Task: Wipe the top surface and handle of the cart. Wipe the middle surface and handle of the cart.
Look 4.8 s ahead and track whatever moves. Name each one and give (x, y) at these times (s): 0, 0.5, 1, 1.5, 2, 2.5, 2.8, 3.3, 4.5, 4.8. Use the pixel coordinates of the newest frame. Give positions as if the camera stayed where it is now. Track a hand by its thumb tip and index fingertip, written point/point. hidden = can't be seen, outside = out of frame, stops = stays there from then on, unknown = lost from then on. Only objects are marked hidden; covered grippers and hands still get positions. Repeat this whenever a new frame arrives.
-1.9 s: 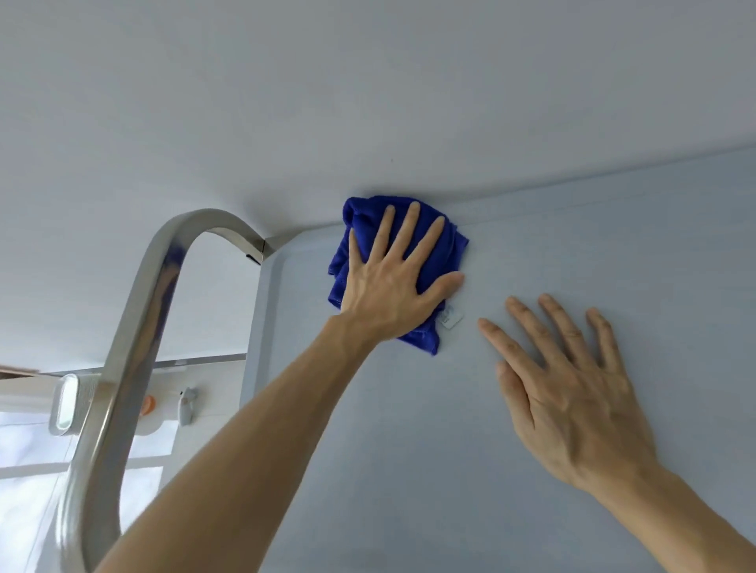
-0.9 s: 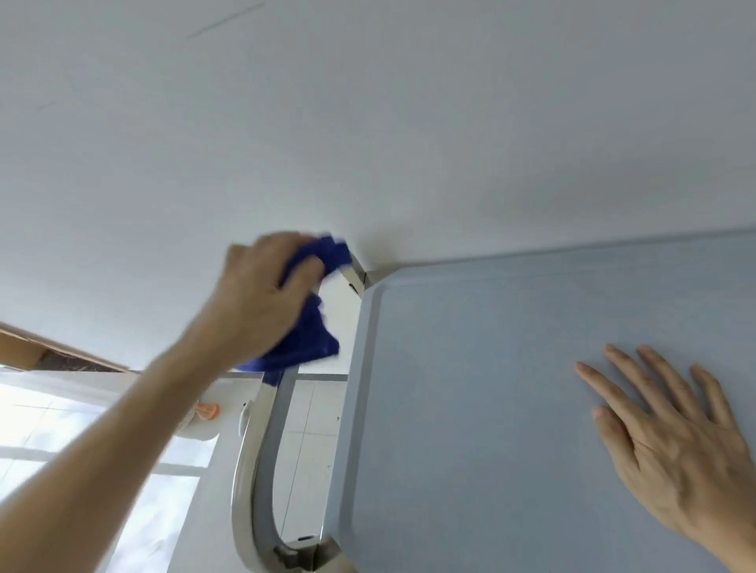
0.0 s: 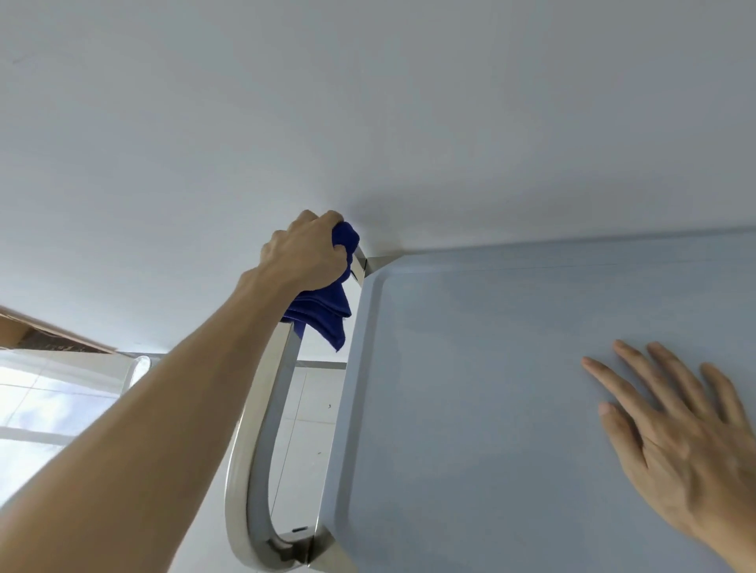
blue cleaning cloth: (324, 284) (293, 324) (320, 300) (286, 375) (311, 311) (264, 469) (271, 531) outside outside outside
left hand: (332, 243)/(339, 218) (313, 307)/(305, 244) (324, 277)/(327, 231) (296, 350)/(282, 281) (315, 282)/(320, 227) (272, 472)/(247, 408) (285, 522)/(215, 479) outside outside (496, 531)/(506, 531)
right hand: (618, 406)/(605, 359) (564, 400)/(559, 355) (419, 420)/(420, 380) (415, 419)/(417, 377) (411, 421)/(413, 376) (411, 421)/(414, 380) (411, 422)/(410, 377) (466, 545)/(448, 505) outside outside

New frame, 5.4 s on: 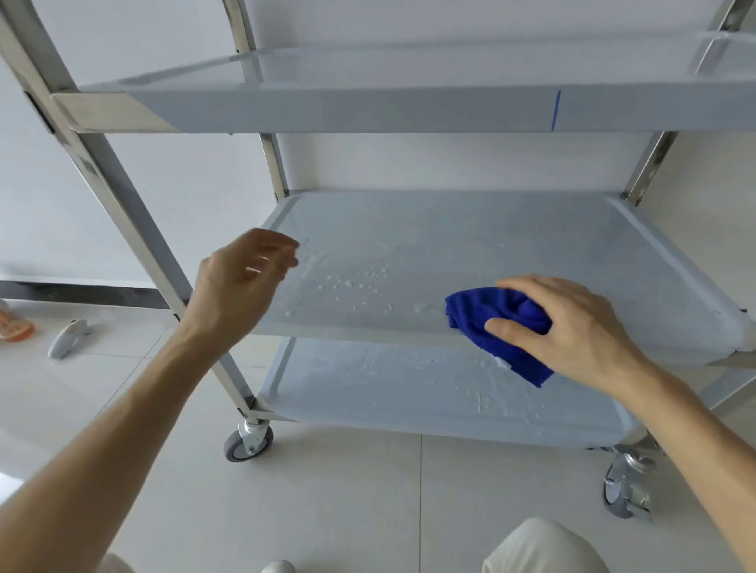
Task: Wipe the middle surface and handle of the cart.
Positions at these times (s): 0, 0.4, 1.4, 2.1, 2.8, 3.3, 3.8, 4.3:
blue cleaning cloth: (502, 327) (423, 313) (454, 324) (707, 322) (585, 278) (556, 287) (605, 275) (656, 283)
left hand: (284, 249)/(295, 247) (339, 330)/(340, 292) (338, 335)/(341, 299) (475, 320)/(463, 285) (477, 278)/(468, 262) stops
right hand: (492, 323)/(497, 291) (402, 351)/(398, 296) (466, 344)/(449, 305) (686, 318)/(697, 288) (573, 261)/(576, 255) (545, 300)/(539, 271) (574, 274)/(579, 257) (646, 278)/(649, 265)

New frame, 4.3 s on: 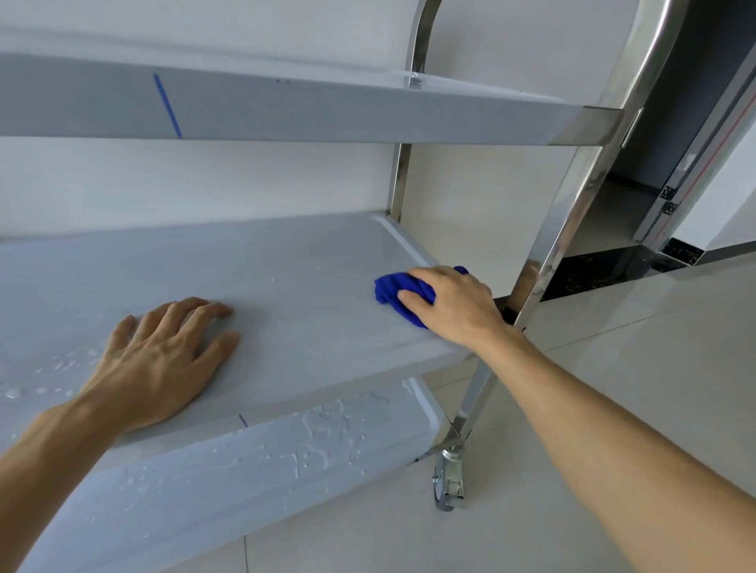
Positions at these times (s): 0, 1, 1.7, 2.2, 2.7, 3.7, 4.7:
blue cleaning cloth: (413, 293) (390, 240) (378, 237) (349, 215) (372, 219) (349, 232) (388, 254)
left hand: (230, 331)/(229, 310) (272, 291)/(268, 273) (266, 294)/(262, 269) (265, 291)/(262, 272) (263, 288)/(255, 280) (250, 292)/(251, 290) (134, 341)/(146, 316)
right hand: (403, 290)/(406, 276) (393, 233)/(388, 223) (379, 232)/(380, 221) (329, 215)/(333, 211) (372, 223)/(370, 207) (330, 236)/(325, 221) (368, 256)/(366, 241)

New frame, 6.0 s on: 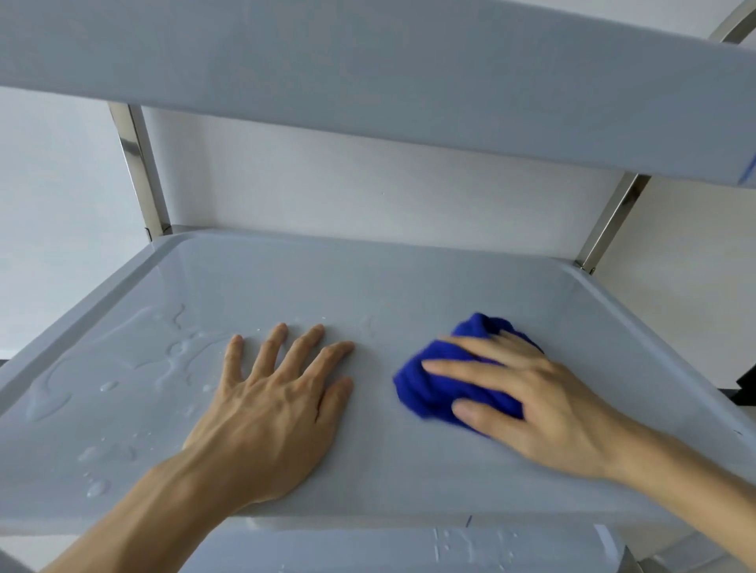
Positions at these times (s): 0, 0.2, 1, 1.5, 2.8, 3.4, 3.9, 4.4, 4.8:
blue cleaning cloth: (461, 376) (473, 315) (457, 422) (451, 269) (488, 430) (362, 402) (399, 381) (328, 411) (319, 299)
left hand: (342, 371)/(348, 323) (342, 384)/(349, 322) (337, 372)/(344, 334) (338, 369)/(340, 334) (441, 410)/(426, 404) (294, 445)/(317, 438) (399, 395)/(413, 328) (334, 429)/(377, 389) (340, 304)/(356, 280)
right hand: (457, 403)/(432, 363) (465, 327)/(453, 301) (457, 457)/(420, 411) (430, 269)/(423, 253) (492, 360)/(489, 361) (435, 423)/(421, 413) (443, 334)/(435, 335) (455, 390)/(424, 346) (458, 397)/(428, 340)

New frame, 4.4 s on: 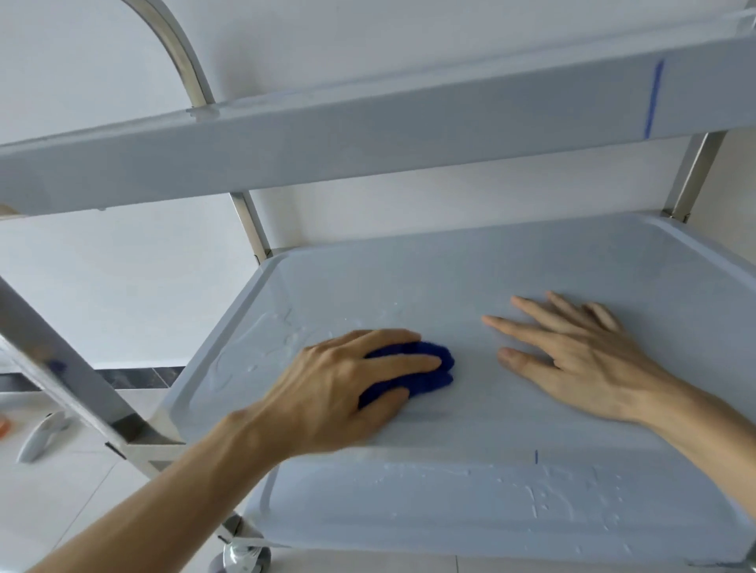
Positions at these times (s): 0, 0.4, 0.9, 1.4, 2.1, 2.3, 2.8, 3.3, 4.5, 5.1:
blue cleaning cloth: (399, 371) (388, 289) (394, 312) (331, 392) (360, 353) (284, 383) (313, 371) (192, 401) (316, 326) (398, 259)
left hand: (405, 385)/(437, 352) (406, 290)/(417, 268) (403, 314)/(417, 293) (331, 402)/(359, 370) (373, 363)/(388, 328) (300, 380)/(320, 342) (327, 368)/(345, 334) (207, 382)/(224, 354) (341, 303)/(350, 279) (411, 246)/(411, 238)
right hand: (509, 349)/(482, 316) (510, 354)/(485, 311) (499, 353)/(479, 313) (491, 350)/(474, 316) (493, 353)/(470, 319) (492, 351)/(469, 313) (478, 347)/(467, 314) unknown

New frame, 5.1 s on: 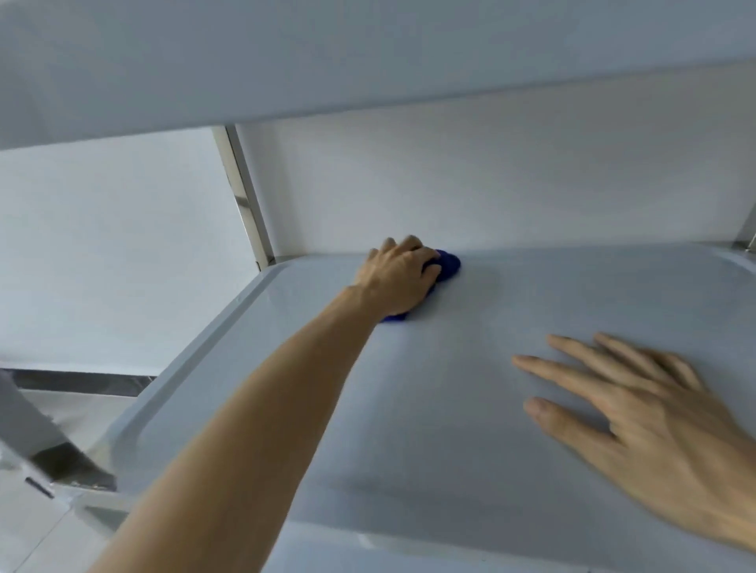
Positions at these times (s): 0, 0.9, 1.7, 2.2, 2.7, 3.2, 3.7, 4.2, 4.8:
blue cleaning cloth: (419, 278) (441, 260) (324, 248) (355, 255) (237, 295) (197, 404) (384, 558) outside outside
left hand: (436, 264)/(436, 255) (450, 256)/(454, 240) (386, 261)/(399, 245) (368, 265)/(379, 252) (251, 284)/(270, 275) (225, 413)/(254, 385) (347, 572)/(400, 528) outside outside
right hand: (561, 408)/(510, 357) (548, 411)/(507, 337) (520, 410)/(483, 350) (504, 395)/(496, 342) (522, 406)/(496, 334) (506, 403)/(491, 349) (515, 381)/(500, 341) (479, 376)/(489, 370) (242, 465)/(260, 430)

